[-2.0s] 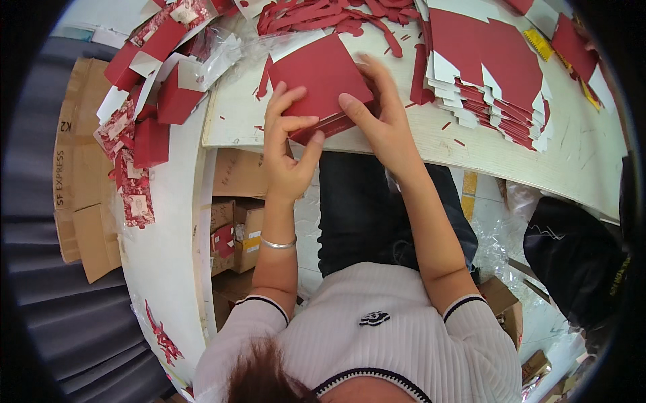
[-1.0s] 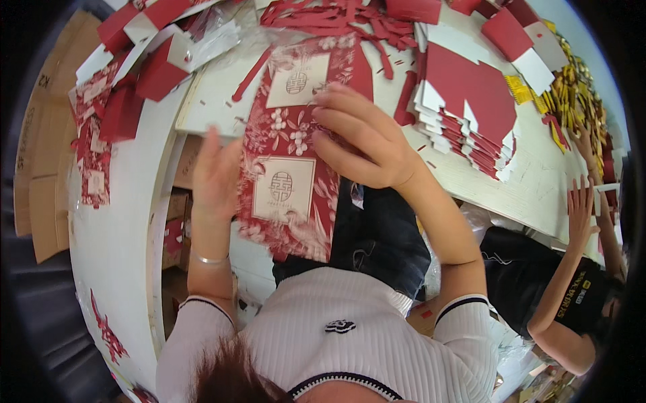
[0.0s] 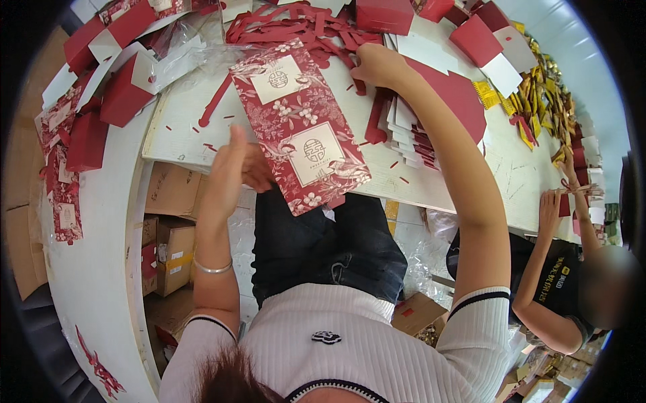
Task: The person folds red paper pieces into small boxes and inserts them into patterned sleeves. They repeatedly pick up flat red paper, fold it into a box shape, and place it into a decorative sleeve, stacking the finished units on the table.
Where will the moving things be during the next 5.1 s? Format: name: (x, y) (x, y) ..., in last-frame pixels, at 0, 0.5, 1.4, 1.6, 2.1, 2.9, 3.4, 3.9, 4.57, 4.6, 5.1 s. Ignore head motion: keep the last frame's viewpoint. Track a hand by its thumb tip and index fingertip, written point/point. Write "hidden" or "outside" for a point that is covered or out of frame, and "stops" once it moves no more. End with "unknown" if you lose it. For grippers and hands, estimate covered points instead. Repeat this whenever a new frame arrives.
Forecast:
red gift box with floral cover: (299, 126) (297, 120) (297, 120) (297, 120) (297, 120) (297, 120) (301, 123) (289, 146) stops
red paper handle strip: (355, 62) (346, 38) (319, 217) (313, 181) (297, 183) (309, 194) (317, 96) (306, 122) (301, 121) (303, 117) (298, 112)
left hand: (230, 126)/(270, 152) (216, 146)/(248, 155) (278, 158)/(298, 148) (282, 167)/(281, 135) (281, 188)/(285, 153) (302, 195)/(296, 174) (305, 160)/(312, 148) (271, 172)/(280, 139) (276, 138)/(281, 132) (275, 138)/(281, 133) (282, 148)/(289, 140)
right hand: (352, 70)/(367, 63) (349, 55)/(354, 46) (327, 242)/(308, 230) (324, 222)/(323, 213) (317, 192)/(328, 192) (317, 210)/(315, 197) (306, 94)/(307, 91) (300, 125)/(301, 120) (291, 129)/(293, 121) (296, 125)/(299, 117) (287, 122)/(289, 114)

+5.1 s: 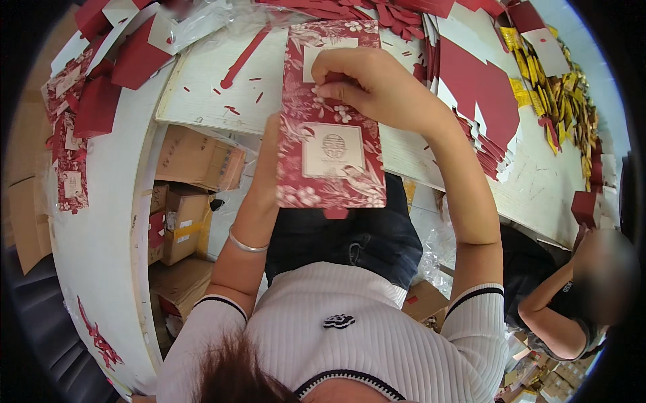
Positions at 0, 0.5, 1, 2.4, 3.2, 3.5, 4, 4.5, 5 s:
red gift box with floral cover: (331, 116) (317, 144) (437, 154) (572, 147) stops
red paper handle strip: (338, 79) (356, 51) hidden hidden hidden hidden hidden hidden hidden
red gift box with floral cover: hidden hidden hidden (379, 71) (373, 85) (387, 82) (348, 87) (325, 87) (355, 89)
left hand: (316, 115)/(324, 108) (288, 113)/(285, 93) (384, 61)/(385, 47) (377, 60)/(356, 17) (342, 99)/(284, 9) (333, 92)/outside (323, 96)/(313, 26) (291, 76)/(277, 36) (327, 116)/(314, 43)
right hand: (325, 88)/(328, 79) (340, 40)/(331, 31) (497, 198)/(505, 111) (508, 21)/outside (406, 106)/(448, 18) (416, 89)/(449, 28) (379, 98)/(409, 44) (383, 110)/(388, 61) (405, 101)/(414, 74)

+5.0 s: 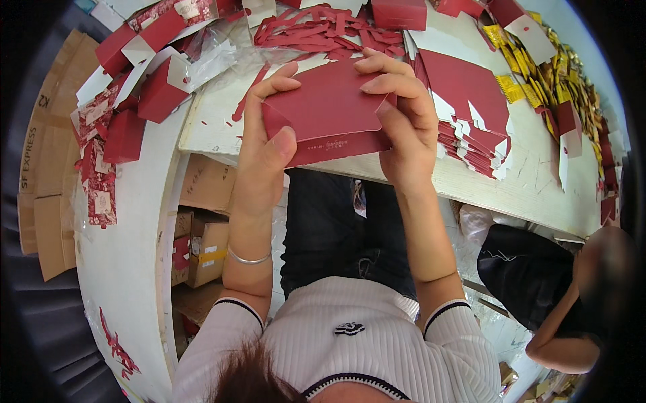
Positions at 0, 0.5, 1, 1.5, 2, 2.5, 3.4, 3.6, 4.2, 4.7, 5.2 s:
red gift box with floral cover: (328, 111) (321, 102) (324, 115) (249, 120) (318, 152) (307, 129) (300, 116) stops
red paper handle strip: hidden hidden hidden hidden hidden hidden (408, 128) (416, 134) (387, 176) (432, 162) (355, 163)
left hand: (294, 133)/(287, 80) (308, 108)/(293, 81) (301, 145)/(277, 103) (175, 142)/(212, 105) (300, 181)/(302, 146) (276, 147)/(289, 130) (355, 159)/(355, 136) (361, 170)/(366, 153) (340, 138)/(343, 117) (354, 154)/(392, 179) (346, 162)/(356, 143)
right hand: (365, 113)/(364, 89) (349, 110)/(339, 80) (352, 107)/(367, 77) (332, 145)/(296, 141) (337, 158)/(324, 138) (391, 85)/(369, 65) (427, 80)/(385, 70) (442, 104)/(396, 78) (390, 183)/(372, 169) (466, 163)/(438, 122) (366, 166)/(371, 162)

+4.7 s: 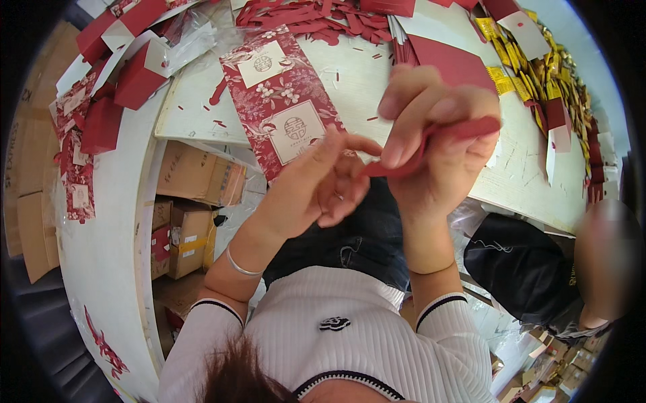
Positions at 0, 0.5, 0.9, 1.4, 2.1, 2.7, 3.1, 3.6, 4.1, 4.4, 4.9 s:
red gift box with floral cover: (281, 101) (281, 101) (281, 101) (276, 109) (293, 111) (296, 111) (297, 110) (300, 109) (308, 108) (313, 104) (326, 125)
red paper handle strip: (429, 144) (339, 145) (354, 148) (310, 84) (310, 83) (325, 77) (322, 89) (316, 81) (326, 85) (323, 77) (312, 50)
left hand: (338, 136)/(378, 164) (329, 145)/(341, 125) (326, 150)/(325, 130) (264, 128)/(279, 124) (271, 116)/(288, 106) (279, 109)/(294, 107) (285, 110)/(297, 106) (286, 111)/(298, 113) (289, 109)/(302, 108) (298, 114)/(305, 116) (278, 112)/(277, 79)
right hand: (468, 147)/(435, 102) (350, 150)/(356, 145) (342, 150)/(342, 133) (294, 84)/(286, 79) (304, 93)/(298, 86) (308, 91)/(310, 83) (308, 97)/(306, 96) (308, 91)/(300, 87) (315, 92)/(308, 86) (311, 89)/(304, 79) (300, 50)/(295, 49)

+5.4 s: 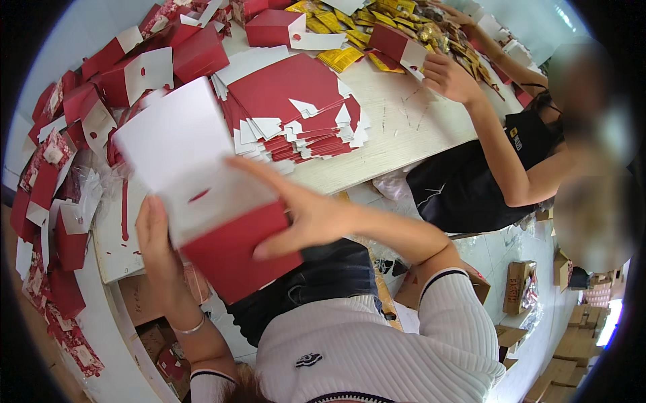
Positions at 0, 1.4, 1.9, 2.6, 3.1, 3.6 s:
red gift box with floral cover: (217, 212) (308, 28) stops
red gift box with floral cover: (288, 93) (261, 116) (153, 212) (134, 208) (147, 200) (169, 211)
left hand: (147, 198)/(164, 181) (294, 138)/(205, 105) (131, 228)/(136, 208) (143, 241)/(94, 205) (123, 260)/(109, 206) (221, 266)/(130, 204)
right hand: (266, 251)/(238, 149) (226, 56)/(245, 58) (217, 182)/(151, 183) (170, 221)/(156, 127) (175, 190)/(172, 126) (203, 249)/(186, 229)

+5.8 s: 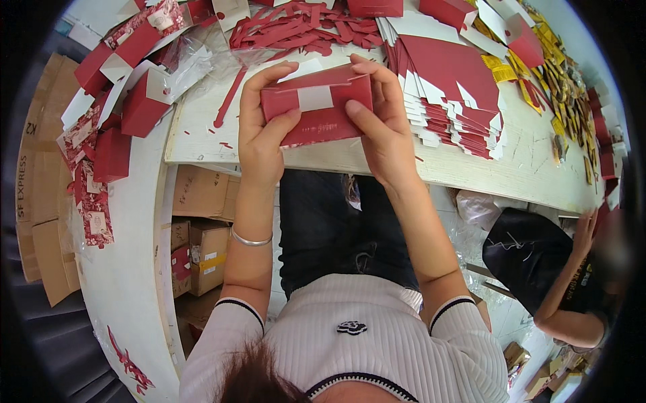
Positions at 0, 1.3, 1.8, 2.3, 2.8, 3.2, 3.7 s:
red gift box with floral cover: (317, 106) (297, 116) (281, 144) (292, 146) (317, 122) (330, 113) (330, 113)
red paper handle strip: (229, 97) (229, 97) (229, 97) (229, 97) (223, 113) (196, 62) (320, 166)
left hand: (295, 113)/(281, 67) (294, 149)/(244, 102) (199, 126)/(259, 110) (295, 162)/(291, 137) (295, 120)/(328, 118) (220, 149)/(260, 144) (311, 159)/(313, 140)
right hand: (348, 102)/(356, 64) (329, 133)/(345, 75) (347, 143)/(304, 144) (330, 168)/(305, 135) (241, 104)/(236, 103) (210, 65)/(209, 63) (344, 188)/(336, 181)

